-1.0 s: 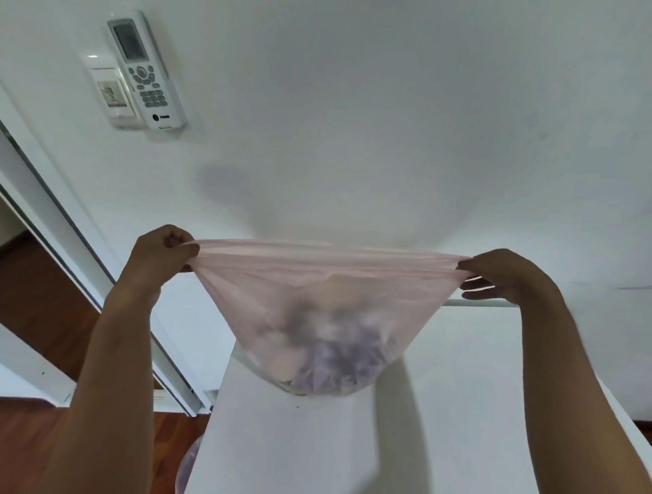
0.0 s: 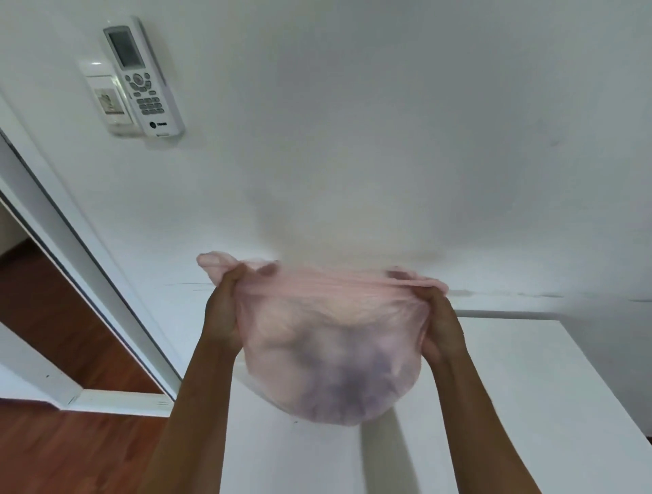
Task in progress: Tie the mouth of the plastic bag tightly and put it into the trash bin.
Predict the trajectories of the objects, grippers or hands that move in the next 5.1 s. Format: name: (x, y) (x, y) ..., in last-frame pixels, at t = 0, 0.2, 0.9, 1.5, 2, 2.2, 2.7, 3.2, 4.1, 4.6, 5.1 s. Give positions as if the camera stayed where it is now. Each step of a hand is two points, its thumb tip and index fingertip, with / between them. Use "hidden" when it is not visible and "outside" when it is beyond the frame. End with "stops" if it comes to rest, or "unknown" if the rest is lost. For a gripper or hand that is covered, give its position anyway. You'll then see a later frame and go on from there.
pink plastic bag of trash: (332, 344) (334, 352) (336, 392) (333, 404) (334, 407) (333, 407) (329, 397) (335, 413) (324, 414) (324, 420) (326, 420)
left hand: (251, 268)/(270, 264) (262, 268)/(254, 292) (301, 293)/(304, 310) (345, 316)/(339, 323) (333, 323)/(329, 321) (331, 315)/(330, 318) (291, 300)/(294, 305) (332, 317)/(330, 321) (327, 338)/(323, 337) (318, 318)/(323, 328) (319, 321)/(322, 331)
right hand: (409, 289)/(399, 280) (406, 276)/(418, 291) (345, 297)/(341, 314) (337, 313)/(340, 314) (341, 319)/(337, 319) (341, 316)/(338, 314) (368, 305)/(364, 301) (338, 328)/(339, 331) (342, 319)/(333, 312) (340, 341)/(333, 344) (343, 332)/(331, 322)

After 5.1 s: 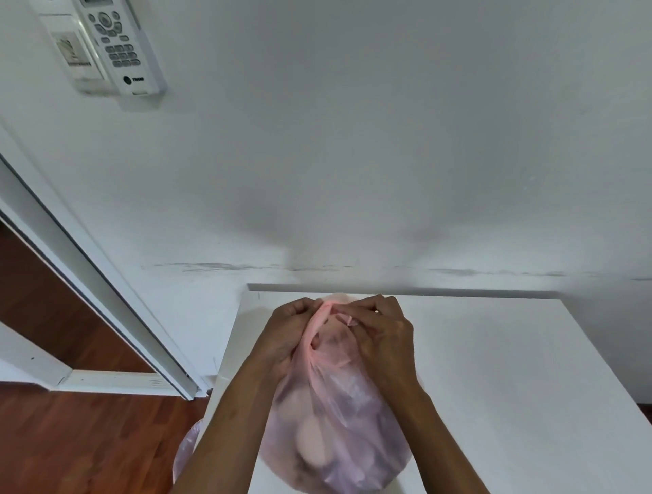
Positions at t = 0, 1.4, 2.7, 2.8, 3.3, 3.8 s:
pink plastic bag of trash: (334, 409) (347, 350) (59, 399) (78, 415) (182, 424) (220, 457)
left hand: (324, 306)/(327, 316) (283, 300)/(288, 310) (9, 381)/(13, 380) (45, 390)/(47, 389) (166, 421)/(162, 418) (194, 478)/(196, 461)
right hand: (350, 317)/(337, 307) (405, 311)/(404, 300) (89, 364)/(110, 363) (103, 377)/(122, 382) (197, 414)/(211, 410) (224, 485)/(231, 481)

